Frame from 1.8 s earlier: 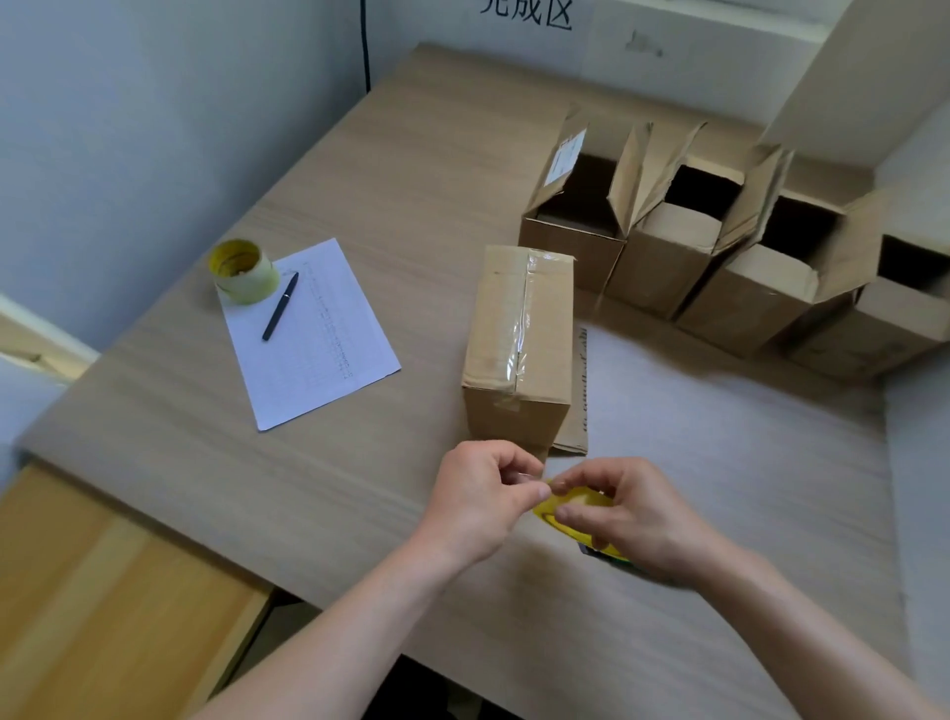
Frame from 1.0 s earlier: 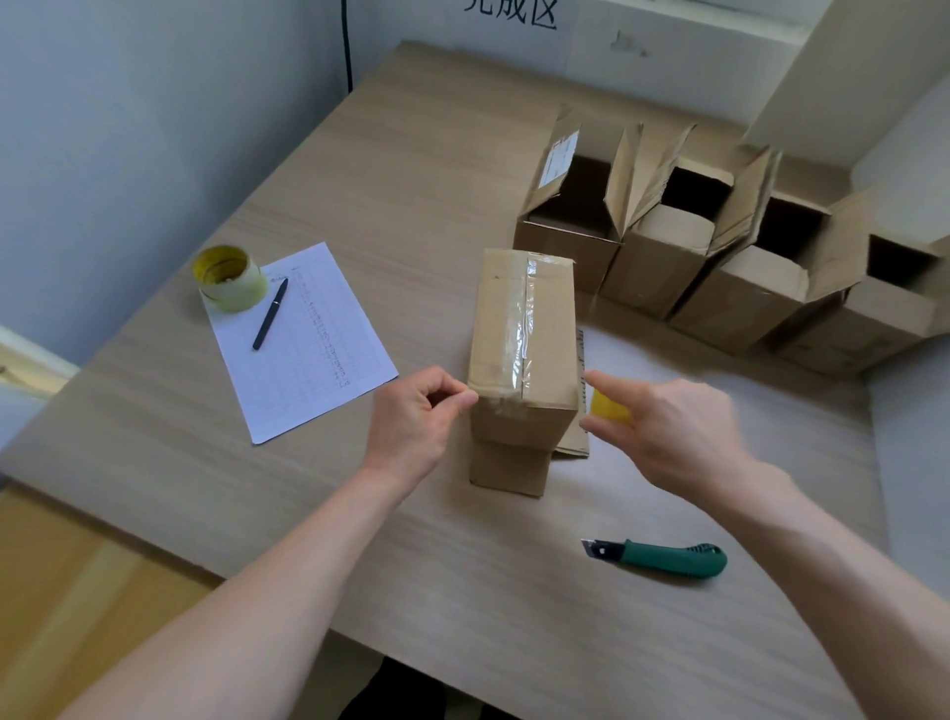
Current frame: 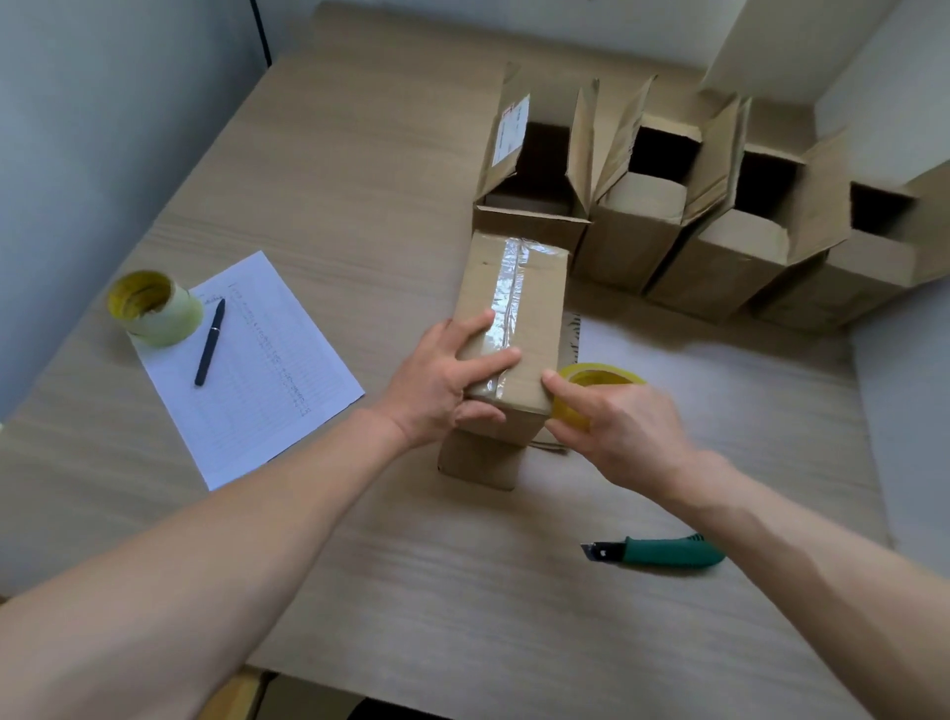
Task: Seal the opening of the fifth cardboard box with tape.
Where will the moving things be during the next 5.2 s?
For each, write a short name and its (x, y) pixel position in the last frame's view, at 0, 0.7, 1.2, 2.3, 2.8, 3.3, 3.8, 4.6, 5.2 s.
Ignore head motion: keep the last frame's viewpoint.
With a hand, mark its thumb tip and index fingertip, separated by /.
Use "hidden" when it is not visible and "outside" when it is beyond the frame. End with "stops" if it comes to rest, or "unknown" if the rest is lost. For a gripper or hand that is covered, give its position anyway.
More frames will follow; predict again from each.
narrow brown cardboard box: (511, 341) (506, 361) (505, 354) (505, 354) (505, 354) (505, 354) (505, 354) (501, 361) (501, 362)
yellow tape roll: (597, 395) (596, 410) (592, 415) (625, 361) (631, 361) (633, 360) (631, 361) (590, 396) (660, 441)
green utility knife: (655, 552) (655, 552) (655, 552) (655, 552) (665, 528) (612, 494) (667, 539) stops
left hand: (501, 412)/(509, 352) (486, 380)/(491, 371) (475, 342)/(460, 310) (587, 397)/(598, 368) (604, 397)/(596, 369) (611, 396)/(602, 370) (607, 396)/(597, 369) (593, 434)/(574, 378) (569, 405)/(579, 384)
right hand: (553, 423)/(551, 374) (548, 435)/(539, 380) (543, 437)/(539, 383) (605, 397)/(615, 364) (672, 562)/(668, 528) (614, 514)/(609, 480) (605, 389)/(611, 319) (589, 405)/(589, 414) (655, 431)/(670, 450)

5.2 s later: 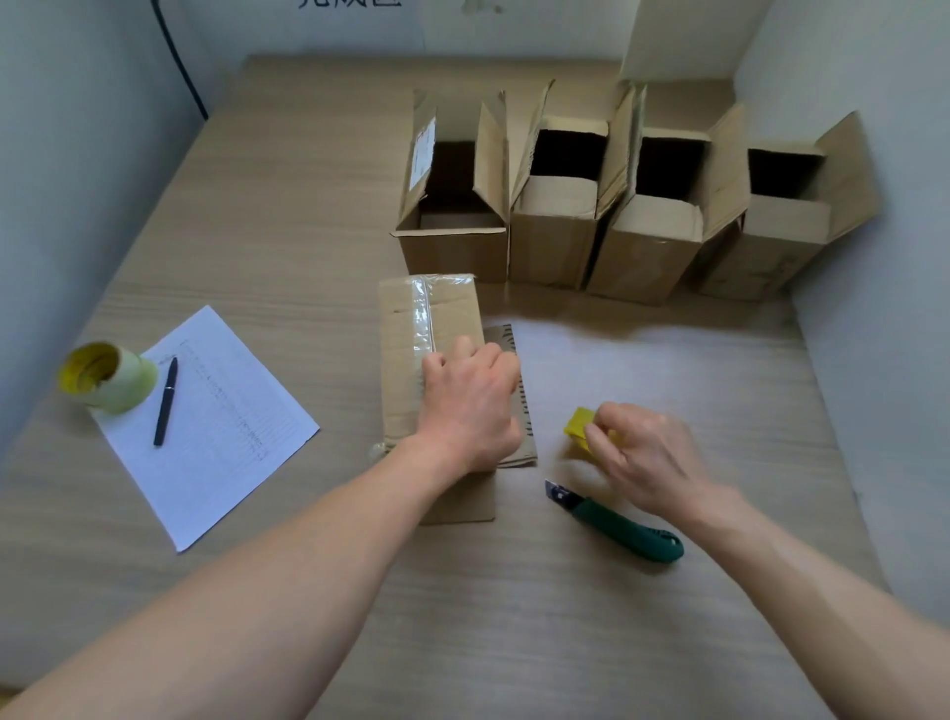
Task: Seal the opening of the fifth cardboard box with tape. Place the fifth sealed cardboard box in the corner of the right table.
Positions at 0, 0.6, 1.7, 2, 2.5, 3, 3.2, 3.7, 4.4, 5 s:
narrow brown cardboard box: (435, 379) (438, 380) (433, 368) (426, 366) (418, 384) (376, 430) (350, 435) (298, 303) (322, 179) (302, 166)
yellow tape roll: (597, 432) (654, 430) (656, 461) stops
left hand: (500, 411)/(506, 389) (498, 409)/(507, 393) (417, 398)/(400, 364) (441, 429)/(412, 367) (411, 407)/(395, 355) (353, 432)/(359, 404) (383, 470)/(336, 399) (306, 347)/(292, 323) (310, 205)/(302, 204) (314, 226)/(283, 188)
right hand: (590, 423)/(608, 440) (646, 458)/(647, 453) (451, 384)/(466, 360) (438, 402)/(470, 361) (466, 357)/(453, 368) (445, 404)/(418, 410) (399, 445)/(380, 425) (363, 273)/(382, 305) (370, 213)/(366, 200) (356, 225)/(352, 190)

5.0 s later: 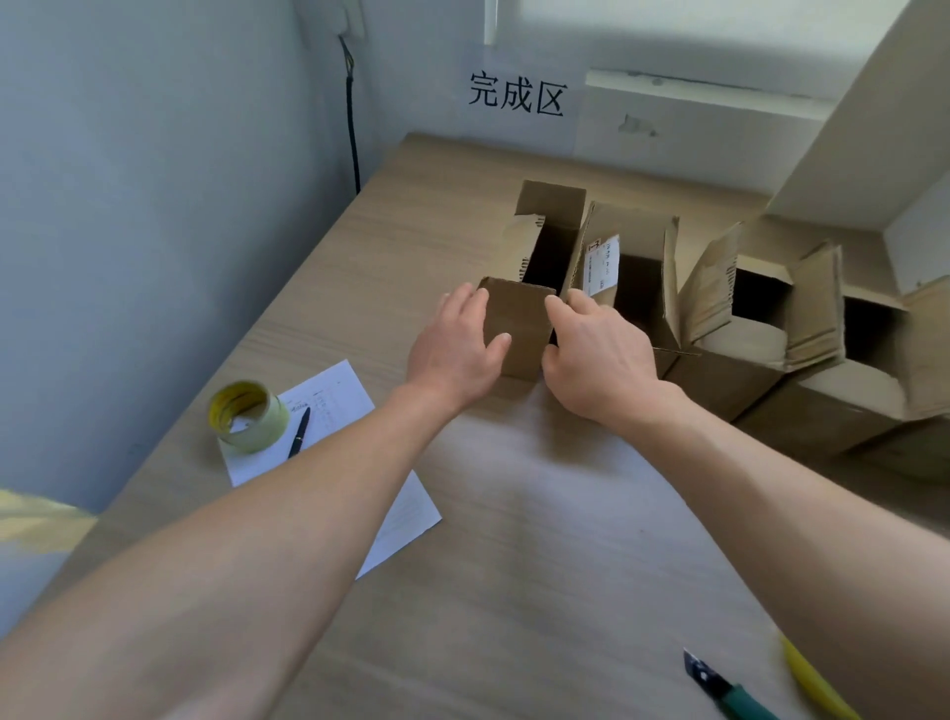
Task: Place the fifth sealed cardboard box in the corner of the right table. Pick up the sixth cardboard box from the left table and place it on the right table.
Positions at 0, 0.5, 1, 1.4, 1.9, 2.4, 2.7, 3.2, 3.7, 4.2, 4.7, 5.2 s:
left hand: (504, 329)/(478, 286) (385, 589)/(336, 523) outside unknown
right hand: (553, 340)/(553, 304) (460, 549)/(452, 519) outside unknown

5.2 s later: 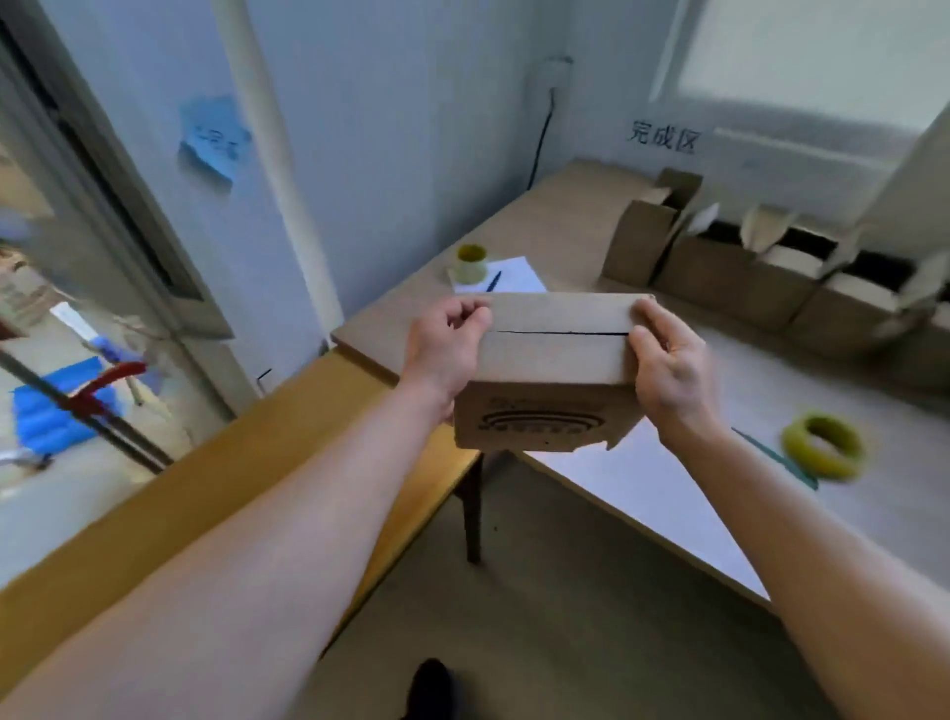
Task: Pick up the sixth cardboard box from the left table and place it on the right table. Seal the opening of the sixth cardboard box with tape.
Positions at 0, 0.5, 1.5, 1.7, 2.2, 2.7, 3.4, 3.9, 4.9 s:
cardboard box with printed oval logo: (549, 371) (647, 343) (693, 338) (700, 338) (700, 330) (678, 333) (678, 333) (678, 333) (677, 345)
yellow tape roll: (824, 447) (824, 447) (824, 447) (833, 442) (775, 289) (713, 289) (716, 292) (679, 303) (684, 300)
left hand: (487, 306)/(499, 309) (616, 304)/(619, 298) (657, 305)/(642, 307) (661, 306)/(647, 307) (667, 306)/(653, 307) (680, 250)/(680, 259) (663, 246)/(662, 265) (606, 301)/(602, 324) (615, 320)/(625, 314)
right hand: (636, 325)/(637, 295) (713, 343)/(720, 329) (769, 352)/(769, 341) (816, 456)/(811, 445) (797, 279)/(777, 275) (726, 277)/(713, 285) (732, 288)/(741, 289) (692, 316)/(701, 310) (684, 319)/(695, 316)

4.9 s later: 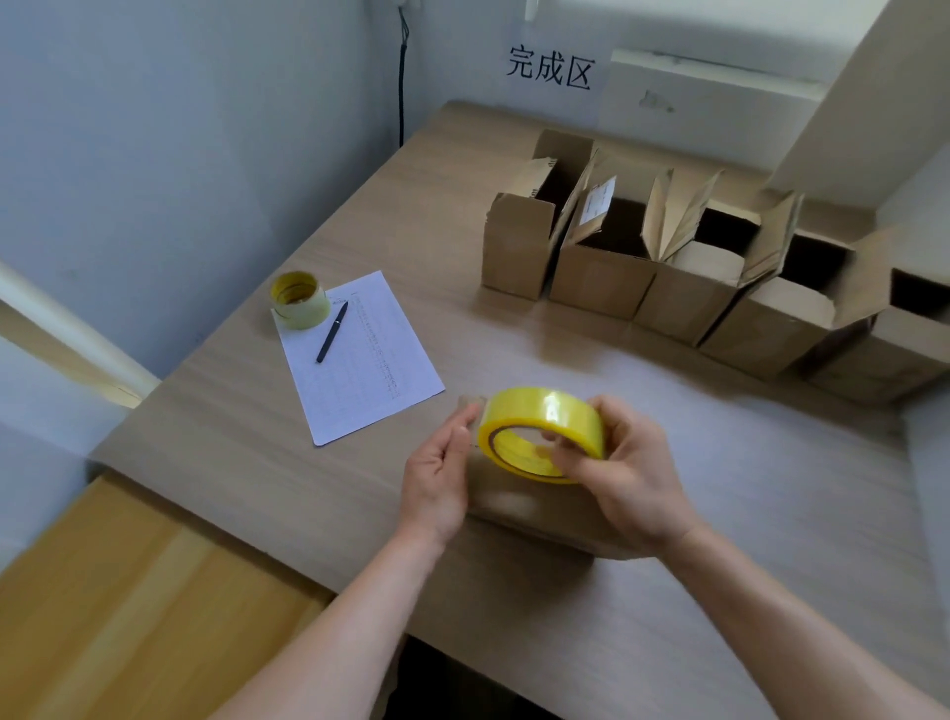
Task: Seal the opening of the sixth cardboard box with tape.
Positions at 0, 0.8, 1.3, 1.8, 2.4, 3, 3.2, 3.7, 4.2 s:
cardboard box with printed oval logo: (542, 493) (548, 470) (557, 457) (536, 443) (523, 427) (543, 451) (550, 448) (543, 461) (540, 465)
yellow tape roll: (540, 435) (580, 416) (582, 391) (558, 376) (562, 368) (549, 369) (549, 369) (549, 369) (550, 384)
left hand: (462, 427)/(479, 410) (467, 398)/(481, 381) (479, 386)/(491, 369) (463, 377)/(475, 359) (458, 343)/(469, 326) (463, 384)/(473, 364) (465, 380)/(476, 362) (463, 400)/(474, 379) (469, 405)/(482, 384)
right hand: (548, 453)/(565, 440) (590, 397)/(588, 426) (630, 378)/(614, 423) (616, 366)/(595, 410) (634, 363)/(590, 403) (619, 386)/(594, 404) (663, 430)/(646, 448) (629, 466)/(632, 489) (570, 403)/(605, 377)

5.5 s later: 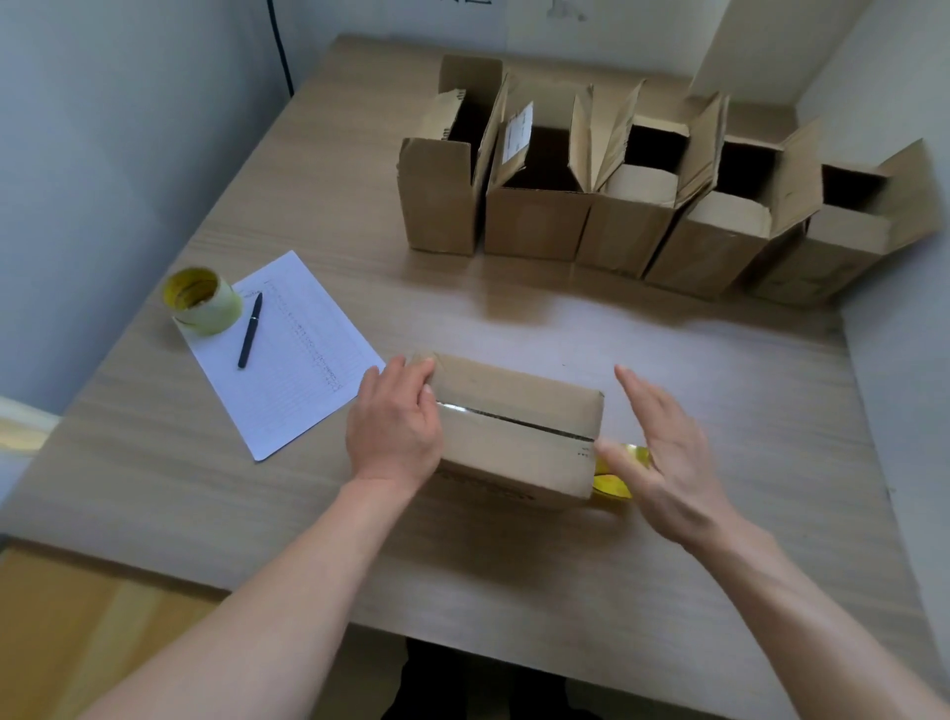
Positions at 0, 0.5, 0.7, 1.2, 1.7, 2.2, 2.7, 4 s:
cardboard box with printed oval logo: (508, 428) (493, 425) (497, 414) (521, 399) stops
yellow tape roll: (619, 472) (619, 472) (619, 472) (619, 472) (556, 536) (546, 563) (545, 561) (621, 588)
green utility knife: (688, 502) (688, 502) (688, 502) (677, 497) (668, 493) (660, 490) (693, 516) (720, 539)
left hand: (420, 386)/(430, 367) (449, 400)/(423, 347) (512, 417)/(482, 363) (500, 410)/(505, 381) (569, 511)/(540, 480) (535, 489)/(543, 500) (544, 486)/(550, 501) (617, 526)/(611, 488)
right hand: (602, 438)/(621, 362) (560, 412)/(569, 370) (559, 406)/(575, 379) (542, 422)/(586, 441) (545, 419)/(585, 439) (665, 505)/(676, 475) (697, 530)/(698, 524) (599, 516)/(587, 518)

